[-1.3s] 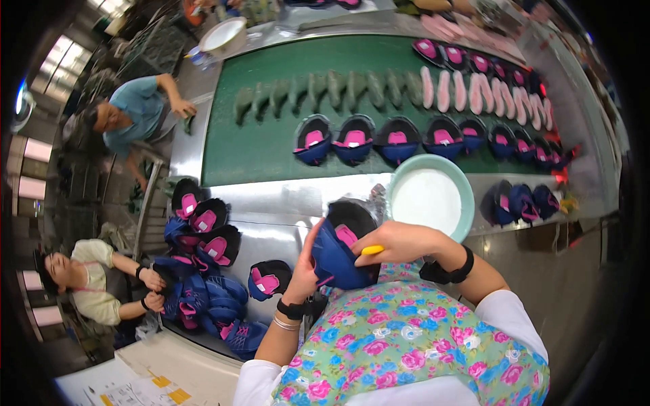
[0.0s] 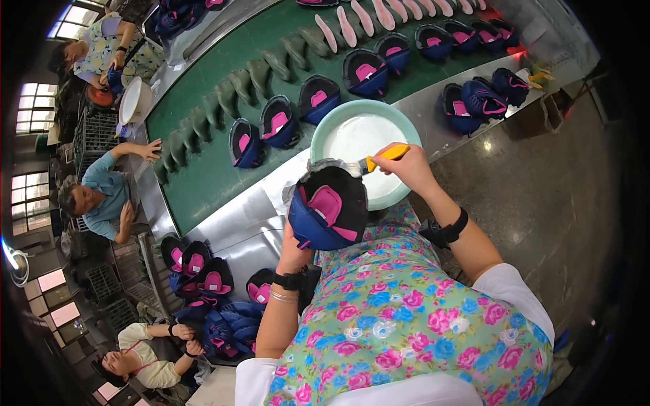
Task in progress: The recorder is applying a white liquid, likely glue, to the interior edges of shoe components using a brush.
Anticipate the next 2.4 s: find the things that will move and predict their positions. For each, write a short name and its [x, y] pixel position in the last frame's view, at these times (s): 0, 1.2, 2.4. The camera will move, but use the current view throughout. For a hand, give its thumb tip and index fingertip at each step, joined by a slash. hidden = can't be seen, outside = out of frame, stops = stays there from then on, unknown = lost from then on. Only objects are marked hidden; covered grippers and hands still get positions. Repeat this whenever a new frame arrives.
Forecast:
navy shoe upper with pink lining: [328, 207] [287, 222] [245, 187]
yellow-handled glue brush: [376, 160] [328, 166] [370, 156]
left hand: [312, 224]/[303, 198] [288, 243]/[270, 229] [241, 204]/[240, 196]
right hand: [374, 158]/[378, 159] [316, 168]/[331, 164] [366, 142]/[371, 149]

